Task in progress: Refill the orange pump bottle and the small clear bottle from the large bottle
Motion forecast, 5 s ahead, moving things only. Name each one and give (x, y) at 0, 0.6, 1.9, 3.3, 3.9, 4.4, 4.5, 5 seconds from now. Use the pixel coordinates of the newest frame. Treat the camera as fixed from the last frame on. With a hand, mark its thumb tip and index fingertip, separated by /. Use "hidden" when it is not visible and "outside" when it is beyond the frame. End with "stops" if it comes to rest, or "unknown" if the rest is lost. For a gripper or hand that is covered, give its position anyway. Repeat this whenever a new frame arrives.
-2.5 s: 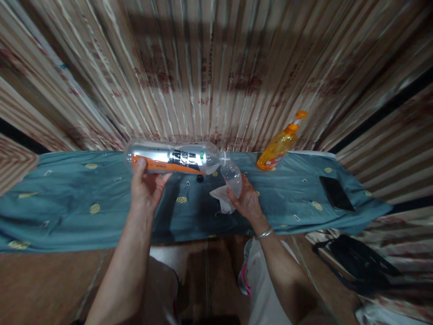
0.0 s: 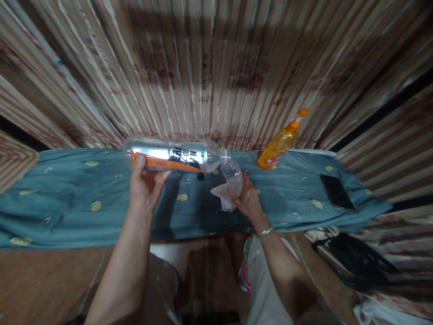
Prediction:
left hand: (146, 153)/(148, 152) (144, 153)/(149, 153) (144, 152)/(148, 150) (146, 157)/(148, 160) (151, 155)/(152, 156) (148, 157)/(154, 160) (150, 156)/(154, 158) (145, 160)/(152, 162)

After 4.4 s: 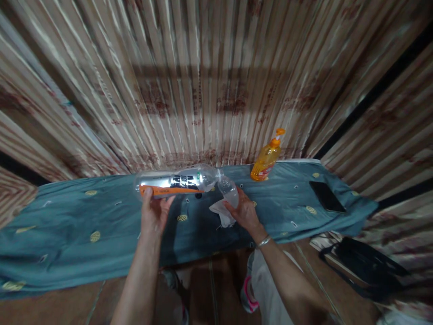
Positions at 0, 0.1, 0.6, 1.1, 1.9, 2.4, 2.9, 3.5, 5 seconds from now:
large clear bottle with silver and orange label: (176, 182) (174, 183) (172, 184) (173, 184) (174, 185) (171, 185) (168, 186) stops

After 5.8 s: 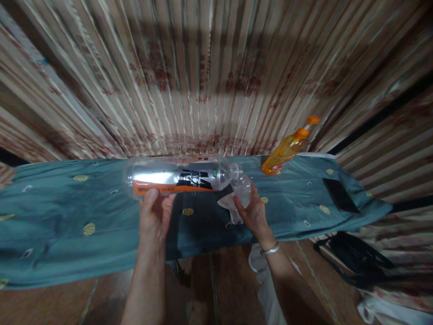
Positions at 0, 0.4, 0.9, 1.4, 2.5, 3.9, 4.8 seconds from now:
left hand: (159, 185)/(157, 180) (157, 186)/(155, 179) (155, 185)/(154, 180) (154, 185)/(152, 178) (153, 185)/(150, 176) (153, 185)/(151, 179) (154, 185)/(150, 175)

